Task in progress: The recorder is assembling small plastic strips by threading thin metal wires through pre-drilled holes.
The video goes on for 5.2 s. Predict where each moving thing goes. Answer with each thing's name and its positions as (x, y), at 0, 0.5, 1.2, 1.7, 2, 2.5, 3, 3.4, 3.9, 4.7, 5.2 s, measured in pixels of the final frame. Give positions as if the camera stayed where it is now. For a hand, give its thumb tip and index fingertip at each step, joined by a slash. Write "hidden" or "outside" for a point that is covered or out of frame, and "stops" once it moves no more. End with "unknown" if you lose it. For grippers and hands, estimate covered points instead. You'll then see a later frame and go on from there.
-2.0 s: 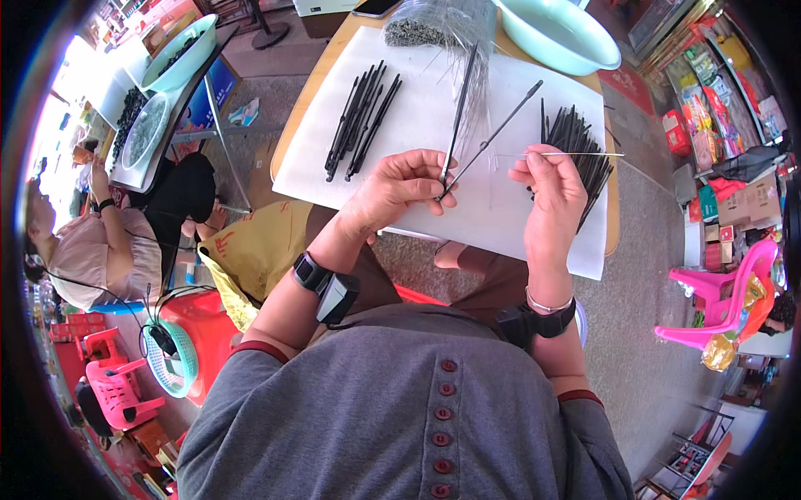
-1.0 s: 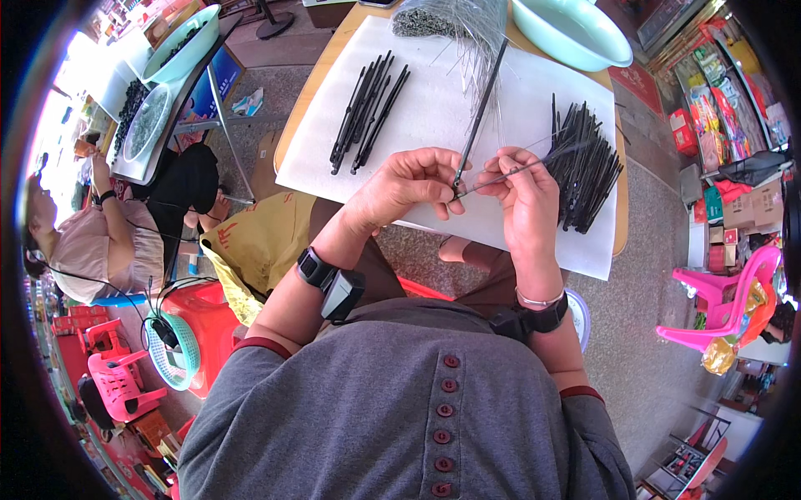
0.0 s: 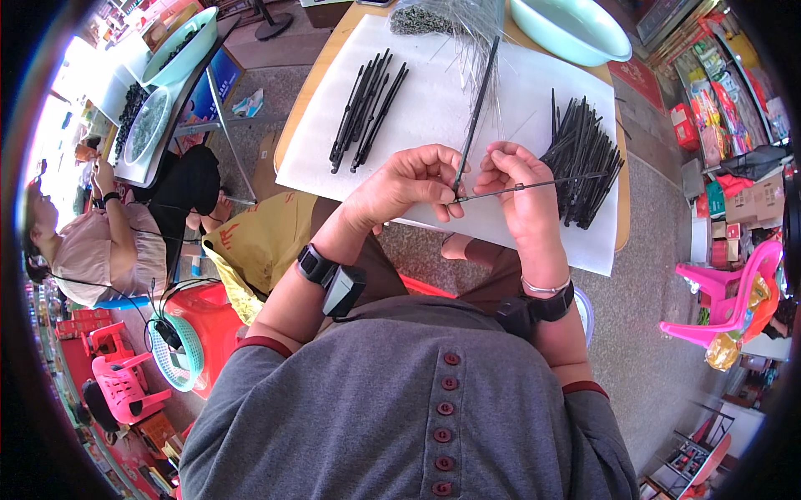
black hinged plastic strip: (473, 125) (452, 124) (421, 123) (415, 135) (433, 136) (441, 139) (522, 179) (607, 171) hidden hidden hidden
black hinged plastic strip: hidden hidden hidden hidden hidden hidden hidden hidden (378, 108) (411, 118) (444, 113)
black hinged plastic strip: (380, 116) (380, 116) (380, 116) (380, 116) (380, 116) (380, 116) (380, 116) (380, 116) (397, 121) (403, 116) (403, 116)
thin metal wire: (501, 146) (500, 147) (513, 133) (511, 139) (514, 144) (488, 149) hidden hidden hidden hidden hidden
right hand: (499, 153)/(489, 150) (496, 151)/(485, 147) (490, 163)/(484, 145) (490, 171)/(484, 155) (492, 168)/(482, 157) (484, 155)/(486, 161) (525, 165)/(533, 145) (608, 165)/(614, 164) (505, 172)/(508, 162) (476, 164)/(489, 165) (517, 211)/(519, 209)

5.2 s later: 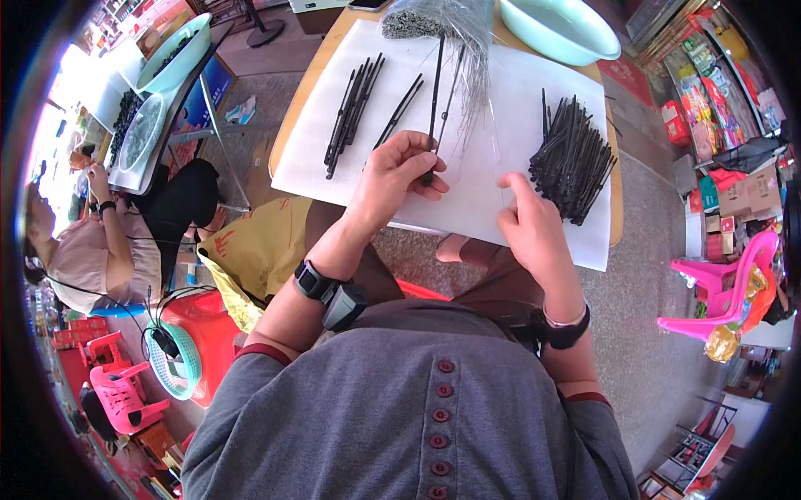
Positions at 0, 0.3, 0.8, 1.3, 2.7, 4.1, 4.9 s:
black hinged plastic strip: (436, 115) (438, 115) (440, 124) (450, 125) (453, 127) (435, 148) (446, 153)
thin metal wire: (498, 156) (521, 215) (542, 155) (498, 151) (471, 153) (498, 165) (495, 162)
left hand: (431, 157)/(435, 152) (432, 164)/(436, 156) (434, 179)/(440, 163) (434, 191)/(445, 166) (438, 190)/(442, 175) (453, 195)/(452, 189) (456, 194)/(456, 184)
right hand: (510, 210)/(511, 207) (529, 226)/(512, 223) (515, 171)/(508, 171) (495, 148)/(484, 149) (476, 147)/(469, 146) (486, 173)/(476, 167) (487, 165)/(477, 162)

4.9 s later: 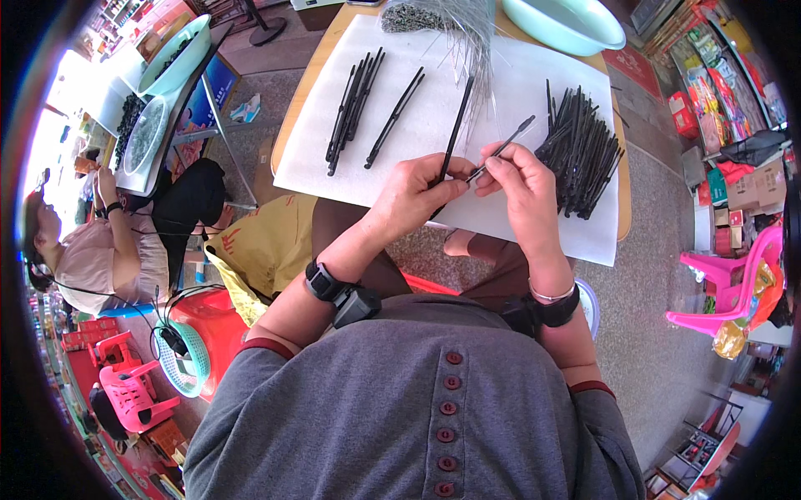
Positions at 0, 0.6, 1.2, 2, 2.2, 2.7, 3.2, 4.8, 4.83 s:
black hinged plastic strip: (451, 146) (484, 143) (604, 160) hidden hidden hidden hidden hidden hidden
black hinged plastic strip: (394, 116) (394, 116) (407, 109) (446, 110) (430, 97) (429, 102) (419, 106) (416, 99) (416, 99)
thin metal wire: hidden hidden hidden hidden hidden (482, 152) (516, 136) hidden hidden
left hand: (462, 189)/(462, 178) (463, 196)/(463, 174) (381, 144)/(378, 130) (437, 161)/(439, 160) (431, 145)/(432, 142) (434, 156)/(434, 148) (427, 151)/(430, 145) unknown
right hand: (493, 159)/(483, 155) (488, 148)/(494, 138) (599, 147)/(607, 141) (471, 136)/(471, 132) (496, 143)/(506, 135) (493, 180)/(483, 172) (525, 151)/(518, 142) (516, 143)/(517, 153) (511, 155)/(515, 163)

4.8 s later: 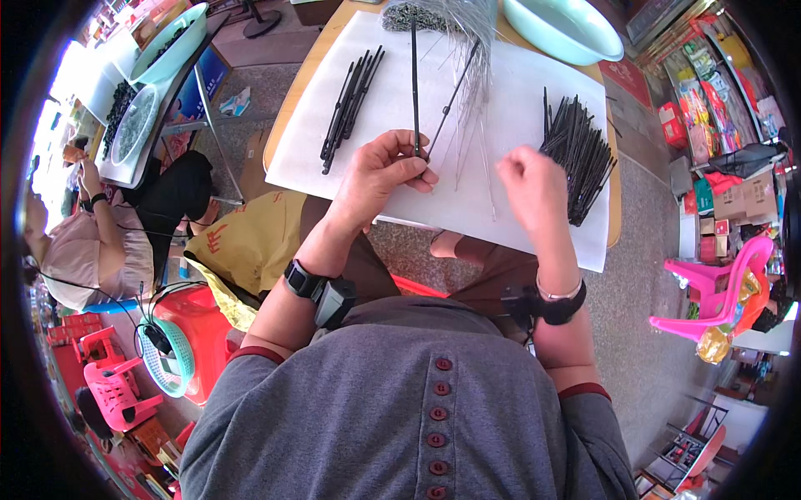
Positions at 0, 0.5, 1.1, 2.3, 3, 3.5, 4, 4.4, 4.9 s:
black hinged plastic strip: (417, 100) (419, 100) (434, 111) (467, 129) (413, 122) (403, 136) (419, 152) (482, 139) (608, 162)
thin metal wire: hidden (516, 154) (528, 130) (471, 154) (475, 180) (505, 164) (490, 145) hidden hidden
left hand: (421, 161)/(427, 148) (424, 161)/(428, 150) (423, 180)/(431, 153) (429, 199)/(444, 176) (430, 163)/(426, 163) (450, 185)/(452, 186) (456, 188)/(461, 178) (457, 192)/(456, 172) (343, 134)/(329, 124)
right hand: (507, 161)/(510, 168) (514, 173)/(516, 178) (500, 143)/(495, 137) (461, 150)/(456, 151) (465, 185)/(464, 145) (477, 176)/(473, 165) (476, 163)/(479, 165) (469, 154)/(481, 152) (603, 156)/(610, 154)

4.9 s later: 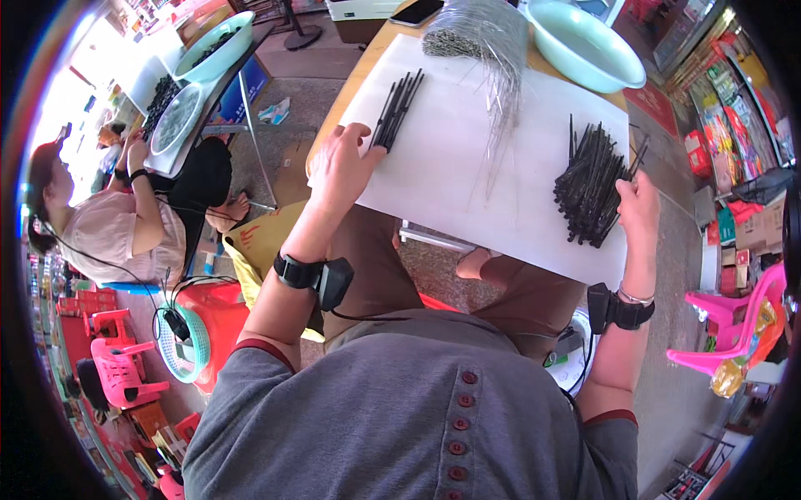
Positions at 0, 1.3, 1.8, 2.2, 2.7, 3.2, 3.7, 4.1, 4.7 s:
black hinged plastic strip: hidden (472, 172) (476, 131) (472, 139) (478, 140) stops
thin metal wire: hidden hidden (515, 180) (540, 188) (518, 167) (510, 164) (508, 168) (507, 167) (505, 162)
left hand: (379, 148)/(365, 138) (443, 205)/(444, 198) (467, 183)/(464, 177) (462, 193)/(465, 183) (461, 202)/(468, 184) (460, 204)/(469, 186) stops
right hand: (621, 178)/(627, 176) (477, 174)/(477, 165) (529, 203)/(535, 200) (532, 195)/(528, 185) (512, 167)/(505, 163) (509, 171)/(501, 160) (504, 168)/(496, 163) stops

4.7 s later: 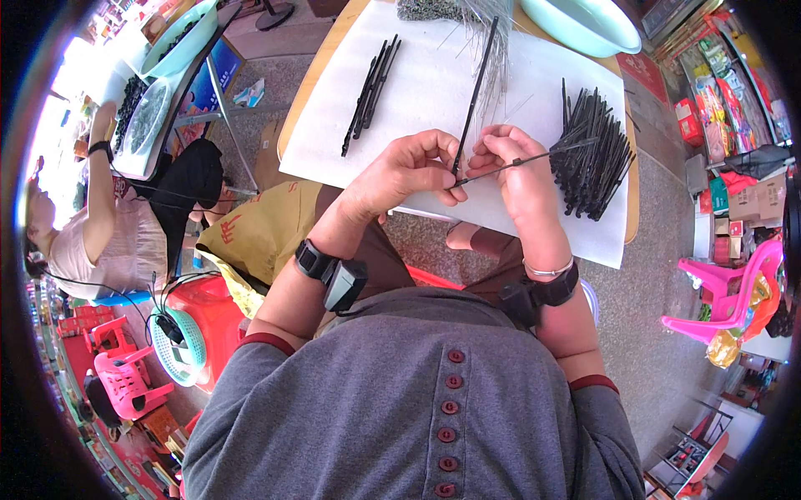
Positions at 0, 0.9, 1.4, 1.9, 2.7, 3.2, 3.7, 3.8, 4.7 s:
black hinged plastic strip: (472, 106) (420, 125) (436, 137) (532, 140) hidden hidden hidden hidden hidden
black hinged plastic strip: hidden hidden hidden hidden (349, 105) (286, 141) (291, 128) (299, 129) (487, 106)
thin metal wire: (498, 132) (512, 147) (510, 134) hidden hidden hidden hidden hidden hidden
thin metal wire: hidden hidden hidden hidden hidden hidden (504, 141) (504, 143) (577, 156)
left hand: (453, 182)/(461, 165) (472, 180)/(475, 177) (474, 184)/(482, 163) (478, 198)/(481, 177) (345, 140)/(342, 135) (289, 140)/(288, 134) (296, 130)/(291, 115) (302, 137)/(301, 125) (463, 169)/(470, 164)
right hand: (490, 137)/(482, 133) (503, 164)/(496, 161) (494, 154)/(497, 154) (516, 153)/(529, 138) (500, 148)/(503, 137) (460, 155)/(469, 152) (515, 173)/(519, 171) (513, 178)/(513, 175) (540, 162)/(533, 161)

